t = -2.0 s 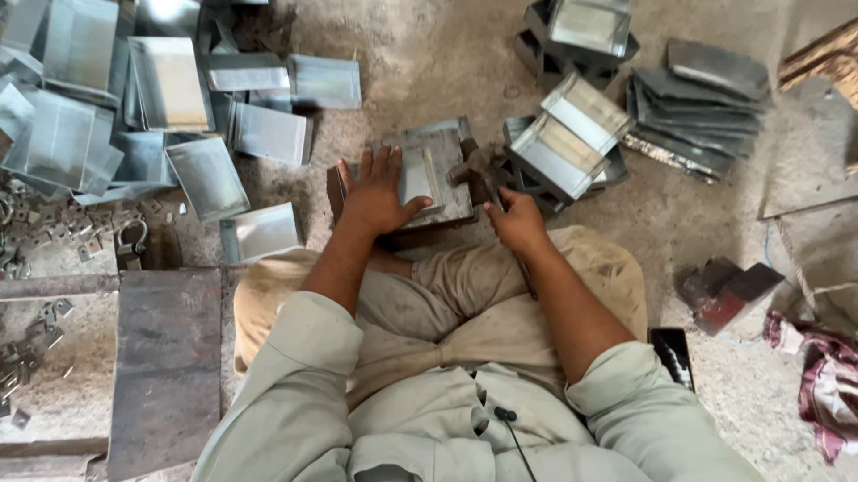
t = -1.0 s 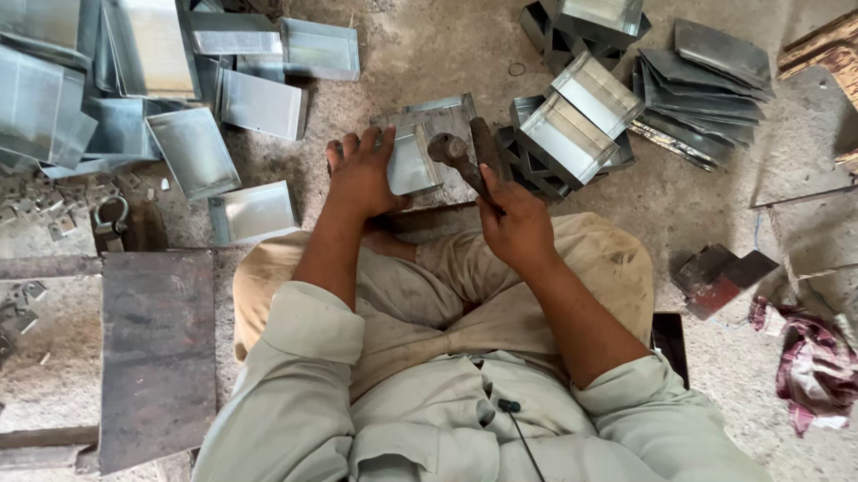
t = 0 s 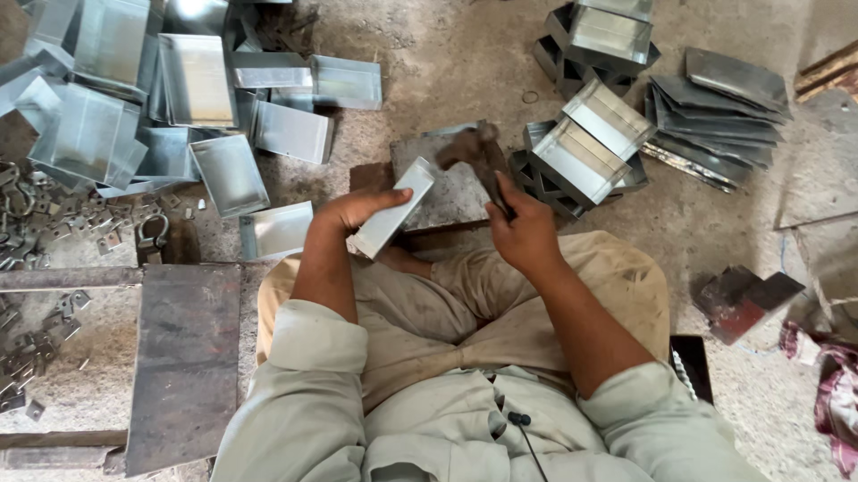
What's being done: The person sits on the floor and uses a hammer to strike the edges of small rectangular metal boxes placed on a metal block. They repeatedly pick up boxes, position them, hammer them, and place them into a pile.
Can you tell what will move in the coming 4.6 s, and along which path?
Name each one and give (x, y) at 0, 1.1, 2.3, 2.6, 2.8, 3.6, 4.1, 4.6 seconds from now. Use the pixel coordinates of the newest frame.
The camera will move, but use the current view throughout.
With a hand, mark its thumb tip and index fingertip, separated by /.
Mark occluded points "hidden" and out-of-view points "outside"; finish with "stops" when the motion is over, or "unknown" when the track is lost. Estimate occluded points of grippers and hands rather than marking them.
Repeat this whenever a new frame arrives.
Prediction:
ball-peen hammer: (471, 149) (468, 183) stops
left hand: (408, 194)/(399, 203) (222, 86)/(162, 62) (349, 180)/(348, 202) (355, 164)/(345, 184) (361, 165)/(345, 184) (359, 170)/(342, 191) (365, 171)/(344, 185) (360, 152)/(340, 149)
right hand: (487, 207)/(496, 172) (487, 217)/(502, 193) (492, 165)/(488, 183) (500, 169)/(490, 187) (499, 167)/(490, 184) (493, 168)/(489, 179) (498, 167)/(505, 171) (558, 181)/(560, 174)

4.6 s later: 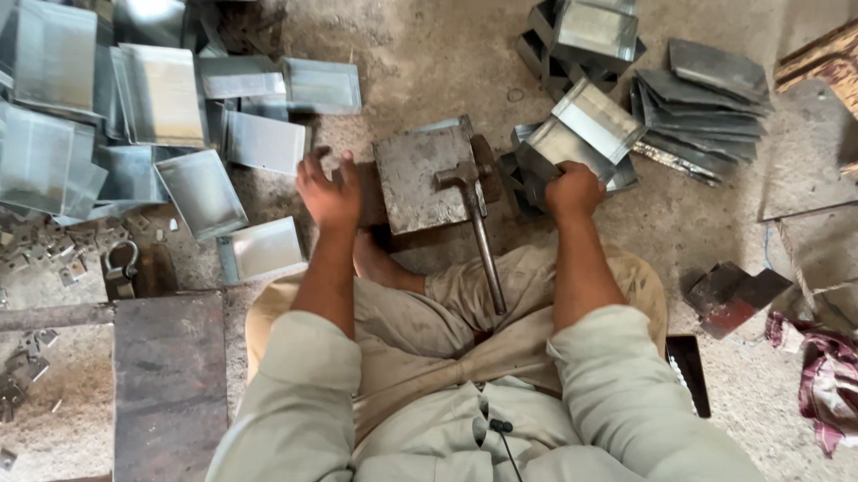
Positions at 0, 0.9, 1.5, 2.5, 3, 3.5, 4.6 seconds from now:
ball-peen hammer: (465, 175) (488, 156) (525, 111) (481, 142) (489, 170) (502, 151) (547, 146)
rectangular sheet-metal box: (566, 154) (384, 174) (403, 178) (402, 176) (411, 176) (416, 181) (428, 147)
left hand: (348, 156)/(326, 151) (354, 174)/(361, 155) (408, 168)/(413, 161) (406, 166)/(412, 160) (406, 160)/(400, 141) (428, 223)/(404, 142) (448, 208)/(394, 126)
right hand: (552, 178)/(554, 171) (493, 206)/(506, 181) (521, 160)/(524, 133) (489, 184)/(497, 148) (493, 201)/(495, 194) (512, 197)/(520, 169) (544, 207)/(560, 190)

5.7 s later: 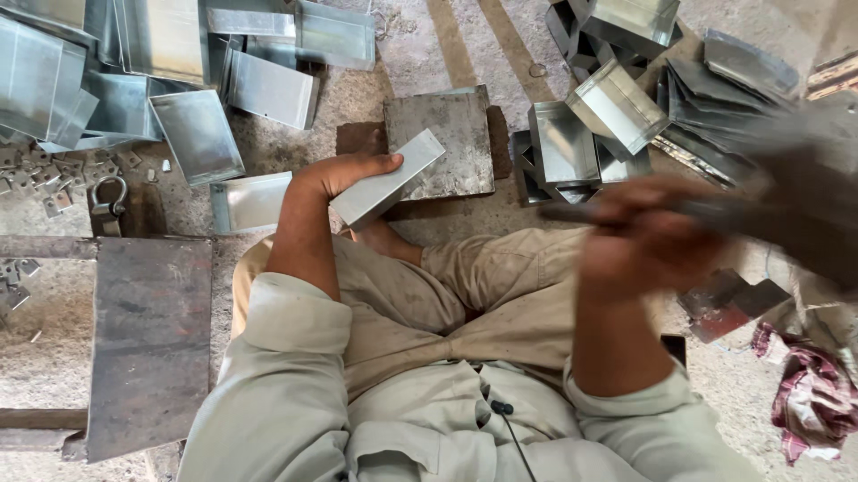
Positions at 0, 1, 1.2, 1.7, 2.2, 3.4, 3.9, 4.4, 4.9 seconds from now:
ball-peen hammer: (811, 201) (430, 108) (434, 91) (509, 154) (523, 142) (576, 76) (487, 128) (499, 146) (502, 142)
rectangular sheet-metal box: (389, 181) (383, 180) (387, 177) (401, 153) (400, 163) (407, 155) stops
left hand: (395, 162)/(388, 169) (393, 162)/(387, 184) (393, 164)/(388, 188) (422, 183)/(391, 105) (376, 169)/(373, 102) (416, 150)/(426, 136) (417, 149)/(427, 132) (439, 153)/(414, 110) (420, 199)/(407, 111)
right hand: (624, 191)/(641, 165) (454, 148)/(458, 115) (451, 147)/(457, 113) (513, 189)/(512, 182) (517, 181)/(518, 186) (559, 152)/(594, 108) (504, 169)/(517, 130) (501, 184)/(505, 167) (505, 182)/(507, 178)

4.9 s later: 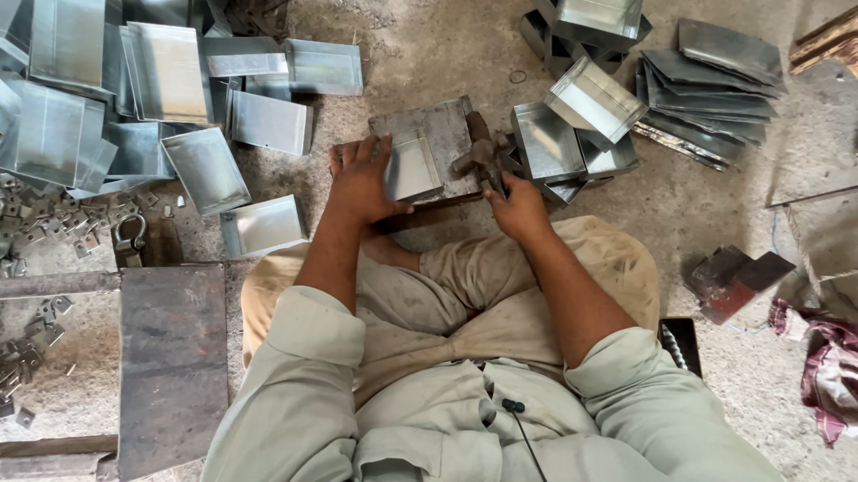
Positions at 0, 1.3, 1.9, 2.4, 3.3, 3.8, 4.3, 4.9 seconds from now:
ball-peen hammer: (481, 154) (448, 134) (764, 176) (425, 152) (472, 136) (480, 138) (428, 165) (498, 127)
rectangular sheet-metal box: (394, 171) (416, 139) (384, 198) (383, 203) (420, 139) (419, 137) (420, 140) (401, 166)
left hand: (409, 215)/(388, 134) (432, 198)/(372, 110) (379, 172)/(382, 192) (383, 181)/(364, 162) (435, 192)/(377, 109) (435, 193)/(378, 112) (434, 195)/(378, 115) (414, 206)/(382, 131)
right hand: (488, 192)/(490, 187) (470, 189)/(475, 151) (607, 193)/(625, 174) (453, 194)/(455, 160) (529, 191)/(531, 176) (486, 197)/(500, 160) (460, 212)/(465, 174) (503, 187)/(522, 150)

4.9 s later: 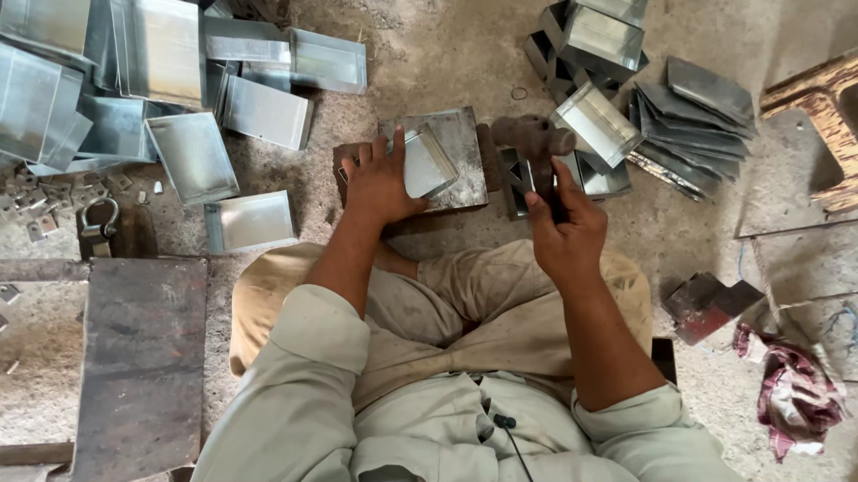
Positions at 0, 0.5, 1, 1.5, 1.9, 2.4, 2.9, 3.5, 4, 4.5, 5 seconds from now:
ball-peen hammer: (534, 138) (481, 151) (465, 172) (461, 162) (461, 162) (461, 162) (475, 183) (514, 117) (480, 136) (715, 62) (447, 72)
rectangular sheet-metal box: (409, 166) (402, 169) (356, 174) outside outside stops
rectangular sheet-metal box: (598, 125) (598, 125) (598, 125) (595, 117) (582, 136) (429, 166) (449, 153) (423, 162) (425, 163) (452, 156) (450, 153)
left hand: (424, 208)/(398, 129) (419, 211)/(394, 135) (367, 224)/(352, 137) (330, 126)/(284, 88) (357, 167)/(337, 144) (340, 157)/(378, 163) (399, 161)/(407, 132) (421, 158)/(424, 153) (421, 159)/(427, 148) (418, 159)/(409, 141) (426, 156)/(415, 140)
right hand: (527, 197)/(550, 162) (486, 198)/(490, 174) (471, 207)/(481, 178) (581, 140)/(609, 114) (563, 165)/(573, 141) (522, 166)/(547, 134) (486, 210)/(496, 190) (529, 185)/(544, 145) (509, 182)/(519, 142) (642, 156)/(683, 127) (485, 151)/(492, 100)

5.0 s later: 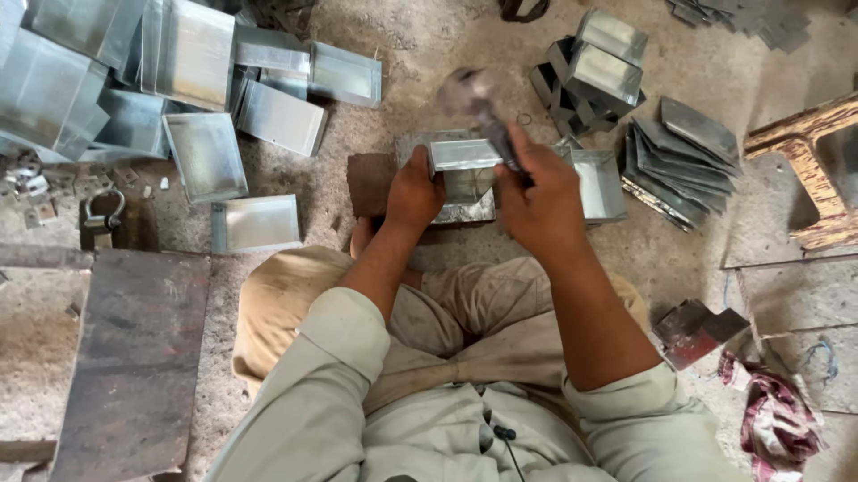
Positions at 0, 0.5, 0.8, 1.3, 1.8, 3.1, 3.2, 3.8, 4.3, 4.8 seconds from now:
ball-peen hammer: (469, 94) (515, 121) (546, 130) (564, 153) (521, 165) (496, 164) (496, 167) (503, 169) (693, 140) (517, 139)
rectangular sheet-metal box: (465, 169) (470, 165) (465, 162) (433, 179) (434, 179) (432, 182) (431, 182) (394, 191) (430, 174) (421, 181)
left hand: (437, 172)/(428, 156) (441, 170)/(431, 155) (434, 164)/(427, 155) (439, 172)/(446, 168) (437, 175)/(444, 172) (445, 177)/(411, 139) (445, 186)/(413, 145) (369, 168)/(358, 152) (428, 175)/(433, 166) (421, 179)/(431, 165)
right hand: (500, 168)/(510, 122) (513, 190)/(533, 155) (540, 193)/(564, 157) (562, 198)/(578, 182) (532, 208)/(547, 183) (501, 205)/(503, 187) (501, 206)/(504, 187) (505, 207)/(509, 191) (624, 194)/(638, 187) (524, 189)/(542, 154)

